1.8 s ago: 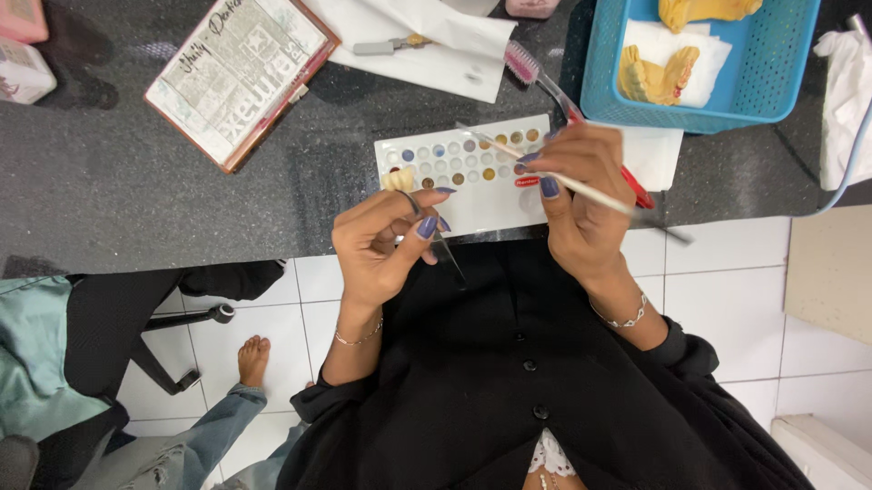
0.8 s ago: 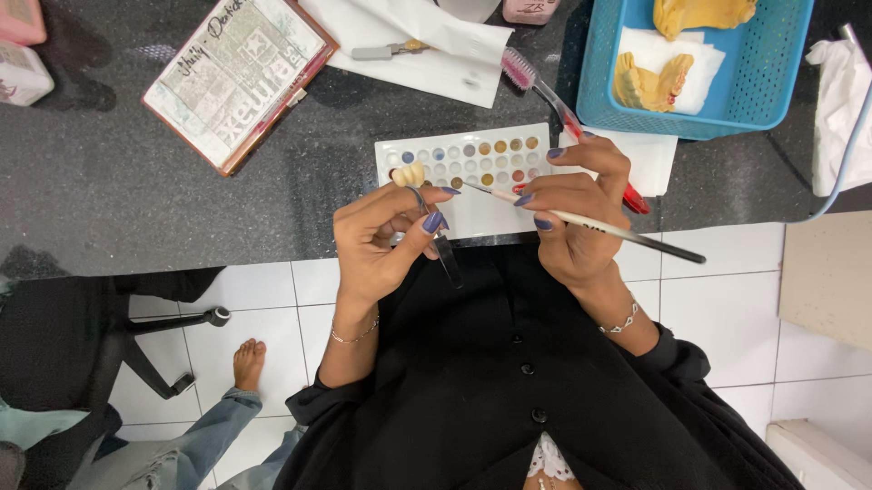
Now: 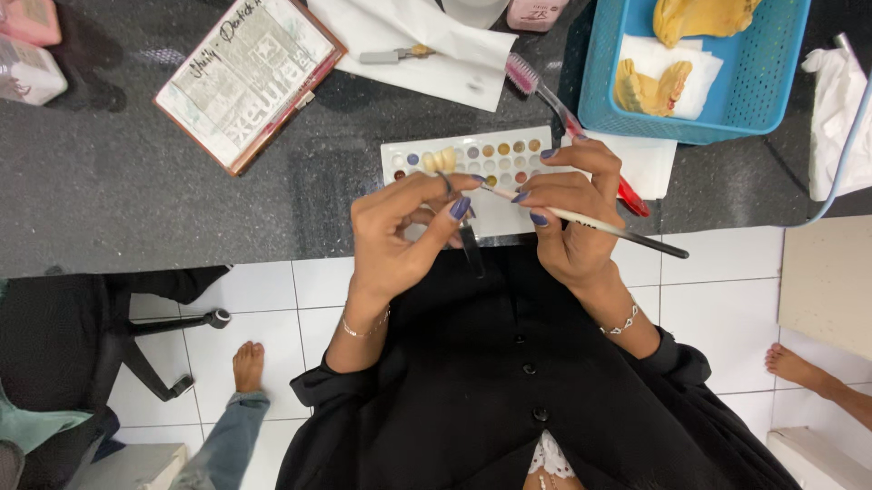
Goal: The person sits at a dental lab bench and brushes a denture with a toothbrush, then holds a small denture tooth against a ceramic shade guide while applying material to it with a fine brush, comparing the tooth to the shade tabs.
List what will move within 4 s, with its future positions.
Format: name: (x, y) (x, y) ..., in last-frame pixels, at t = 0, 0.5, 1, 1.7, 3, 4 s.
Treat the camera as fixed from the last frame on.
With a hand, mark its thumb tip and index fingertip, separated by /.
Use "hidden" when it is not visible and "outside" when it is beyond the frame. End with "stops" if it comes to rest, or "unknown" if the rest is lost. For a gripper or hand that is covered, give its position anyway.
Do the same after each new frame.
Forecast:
white-handled fine brush: (586, 220) (577, 221) (567, 219) (577, 215) (574, 232) (663, 308)
ceramic dental bridge: (439, 161) (425, 147) (417, 145) (415, 144) (411, 161) (454, 189)
curved metal tweezers: (463, 226) (449, 225) (444, 224) (446, 221) (450, 231) (473, 233)
left hand: (458, 203)/(461, 196) (446, 192)/(454, 185) (436, 192)/(445, 185) (440, 188)/(448, 181) (442, 199)/(446, 197) (475, 214)/(465, 217)
right hand: (526, 204)/(527, 197) (525, 208)/(526, 199) (516, 208)/(517, 199) (525, 204)/(527, 194) (530, 220)/(530, 211) (601, 286)/(599, 266)

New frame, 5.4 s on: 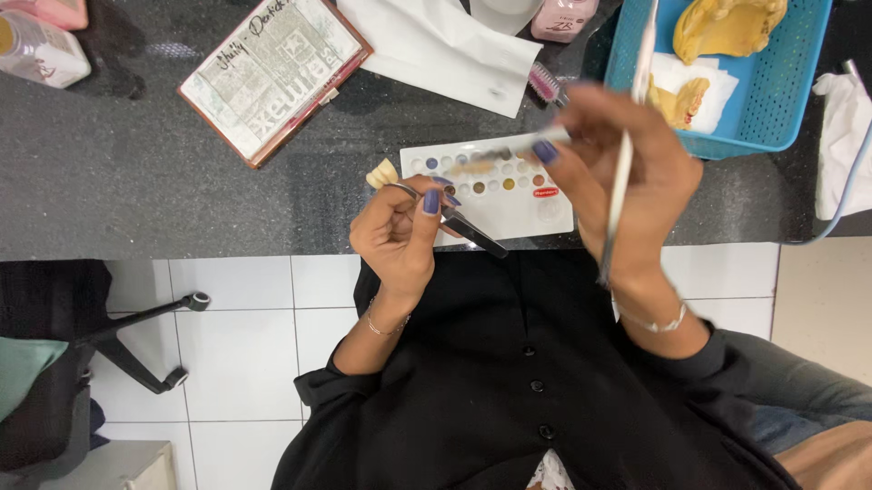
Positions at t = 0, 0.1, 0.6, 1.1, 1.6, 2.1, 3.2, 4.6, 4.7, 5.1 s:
white-handled fine brush: (625, 152) (627, 166) (602, 205) (568, 219) (568, 217) (565, 221) (563, 210) (578, 209) stops
ceramic dental bridge: (381, 174) (383, 170) (406, 191) (428, 172) (440, 166) (424, 172) (450, 189) (449, 179) (458, 183) (455, 172)
curved metal tweezers: (450, 216) (453, 216) (462, 234) (474, 228) (477, 231) (468, 227) (479, 234) (479, 233) (484, 233) (484, 227)
tooth shade tabs: (507, 152) (520, 176) (491, 210) (489, 216) (495, 218) (499, 213) (505, 200) (516, 192) stops
left hand: (431, 195)/(434, 202) (432, 192)/(436, 191) (450, 213)/(441, 208) (465, 206)/(463, 197) (466, 207)/(469, 193) (459, 203)/(460, 183) (479, 216)/(477, 206) (475, 211)/(472, 203) (480, 213)/(481, 192) (480, 204)/(479, 189)
right hand: (543, 143)/(572, 91) (551, 167)/(571, 131) (522, 222)/(548, 214) (506, 235)/(520, 210) (508, 235)/(522, 210) (505, 234)/(520, 206) (506, 227)/(521, 193) (515, 221)/(538, 179) (511, 223)/(529, 179) (514, 221)/(541, 172)

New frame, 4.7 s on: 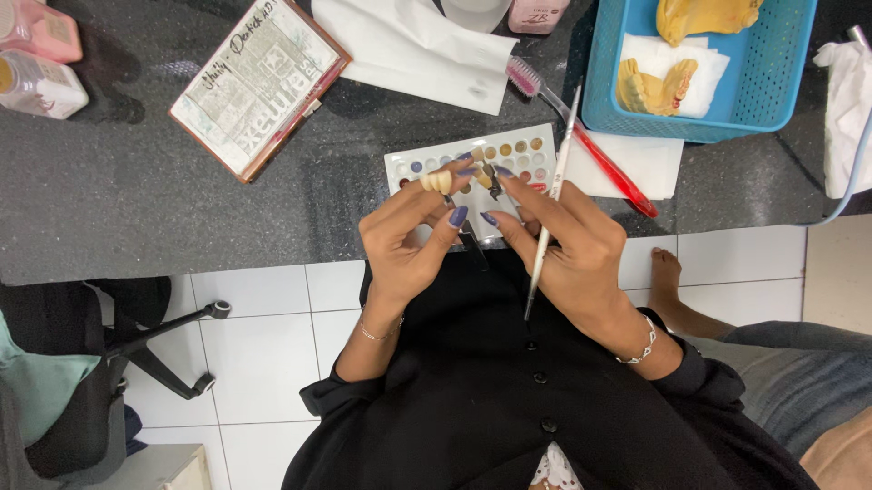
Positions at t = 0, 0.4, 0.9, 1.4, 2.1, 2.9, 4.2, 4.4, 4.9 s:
white-handled fine brush: (553, 199) (559, 200) (545, 206) (564, 208) (555, 217) (562, 220) (594, 219) (583, 228) (559, 234)
ceramic dental bridge: (436, 181) (432, 170) (432, 171) (433, 174) (440, 180) (438, 183) (463, 154) (455, 161) (436, 173)
curved metal tweezers: (466, 230) (465, 225) (465, 224) (463, 225) (465, 229) (464, 230) hidden hidden (470, 253)
tooth shade tabs: (495, 186) (493, 184) (489, 191) (499, 195) (487, 200) (488, 201) (516, 195) (507, 201) (490, 220)
left hand: (460, 210)/(460, 188) (459, 201)/(458, 186) (457, 202)/(450, 186) (458, 201)/(453, 183) (462, 206)/(458, 175) (459, 202)/(455, 170) (472, 185)/(477, 197) (477, 186)/(474, 197) (469, 197)/(487, 199)
right hand: (493, 219)/(506, 172) (496, 216)/(517, 163) (488, 219)/(503, 177) (493, 224)/(526, 201) (485, 227)/(535, 232) (492, 226)/(541, 241) (512, 228)/(563, 247) (507, 234)/(556, 251) (490, 244)/(540, 261)

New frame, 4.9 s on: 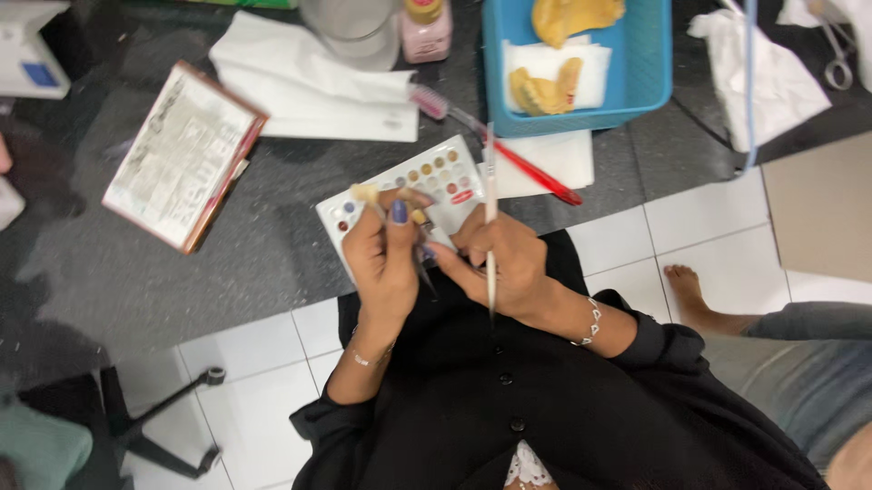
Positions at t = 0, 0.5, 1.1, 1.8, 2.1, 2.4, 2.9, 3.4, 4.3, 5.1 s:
white-handled fine brush: (490, 225) (491, 215) (496, 216) (516, 207) (522, 205) (516, 208) (503, 210) (504, 207) (526, 211) (535, 219)
ceramic dental bridge: (364, 193) (370, 194) (377, 198) (406, 191) (412, 189) (411, 185) (392, 173) (379, 167) (403, 195) (414, 210)
curved metal tweezers: (414, 261) (419, 257) (418, 256) (414, 225) (419, 226) (416, 225) (414, 243) (409, 241) hidden hidden
tooth shade tabs: (425, 226) (428, 226) (433, 224) (455, 211) (468, 205) (462, 210) (447, 222) (443, 216) (454, 218) (457, 232)
left hand: (400, 209)/(420, 207) (410, 208)/(423, 206) (404, 210)/(422, 206) (434, 206)/(422, 236) (445, 205)/(435, 221) (441, 199)/(436, 211) (424, 200)/(438, 190) (414, 195)/(429, 187) (415, 209)/(419, 217) (429, 214)/(428, 206)
right hand: (431, 248)/(478, 254) (436, 244)/(466, 235) (442, 238)/(469, 226) (458, 224)/(495, 224) (464, 222)/(501, 225) (459, 226)/(498, 228) (447, 238)/(486, 232) (455, 223)/(487, 225) (465, 235)/(502, 233) (465, 255)/(507, 249)

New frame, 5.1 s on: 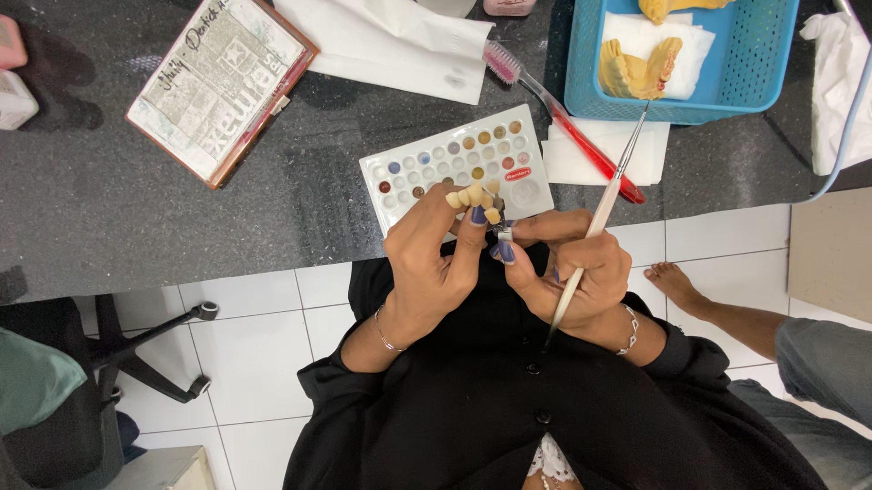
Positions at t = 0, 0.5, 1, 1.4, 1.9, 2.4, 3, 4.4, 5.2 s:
white-handled fine brush: (597, 227) (586, 229) (586, 200) (524, 92) (489, 88) (637, 117) (603, 206) (656, 177) (663, 171)
ceramic dental bridge: (466, 196) (459, 193) (429, 178) (383, 160) (367, 161) (386, 165) (401, 167) (490, 231) (493, 233)
curved metal tweezers: hidden hidden (466, 225) (432, 223) (422, 222) (428, 227) (434, 234) (443, 263) (447, 266)
tooth shade tabs: (499, 223) (492, 226) (504, 183) (458, 66) (434, 76) (449, 96) stops
left hand: (483, 203)/(481, 194) (480, 202)/(476, 192) (454, 188)/(456, 189) (412, 180)/(428, 190) (395, 180)/(416, 186) (410, 185)/(416, 199) (421, 191)/(425, 197) (484, 249)/(481, 238) (485, 252)/(483, 240)
right hand: (508, 252)/(559, 255) (502, 251)/(549, 258) (514, 203)/(555, 219) (480, 96)/(497, 97) (453, 102)/(464, 74) (599, 115)/(619, 101) (568, 177)/(570, 152) (576, 163)/(573, 151) (574, 166)/(573, 157)

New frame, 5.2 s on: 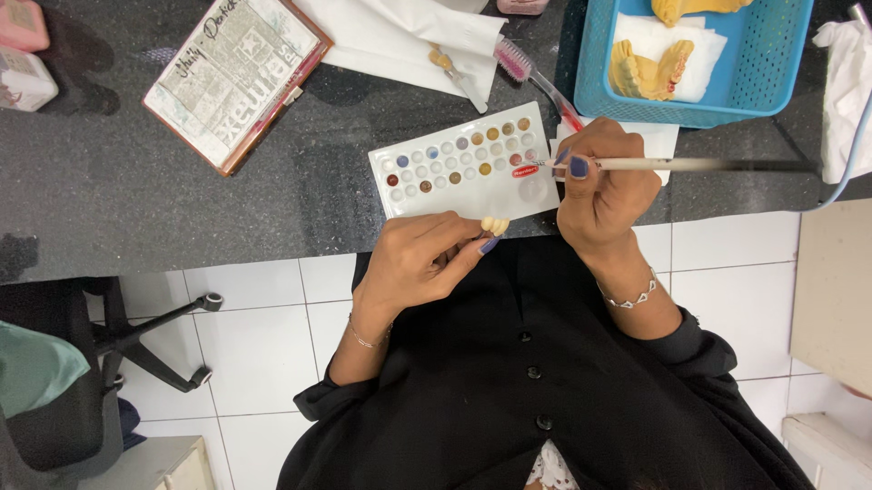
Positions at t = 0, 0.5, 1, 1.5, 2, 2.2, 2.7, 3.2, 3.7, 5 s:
white-handled fine brush: (668, 165) (664, 170) (694, 158) (705, 183) (716, 207) (720, 216) (605, 257) (584, 256) (598, 287) (509, 184)
ceramic dental bridge: (495, 226) (493, 232) (499, 225) (494, 228) (483, 236) (460, 216) (462, 212) (462, 213) (460, 216) (399, 170)
curved metal tweezers: (447, 257) (445, 259) (449, 256) (445, 261) (441, 269) (455, 272) (455, 267) (454, 265) (453, 267) (437, 229)
left hand: (486, 244)/(484, 233) (483, 247)/(478, 240) (487, 243)/(480, 236) (485, 244)/(478, 238) (475, 248)/(471, 241) (465, 235)/(460, 235) (464, 231)/(458, 229) (465, 230)/(460, 227) (464, 232)/(459, 232) (420, 189)/(427, 197)
right hand: (577, 158)/(578, 150) (579, 167)/(573, 171) (608, 127)/(613, 123) unknown

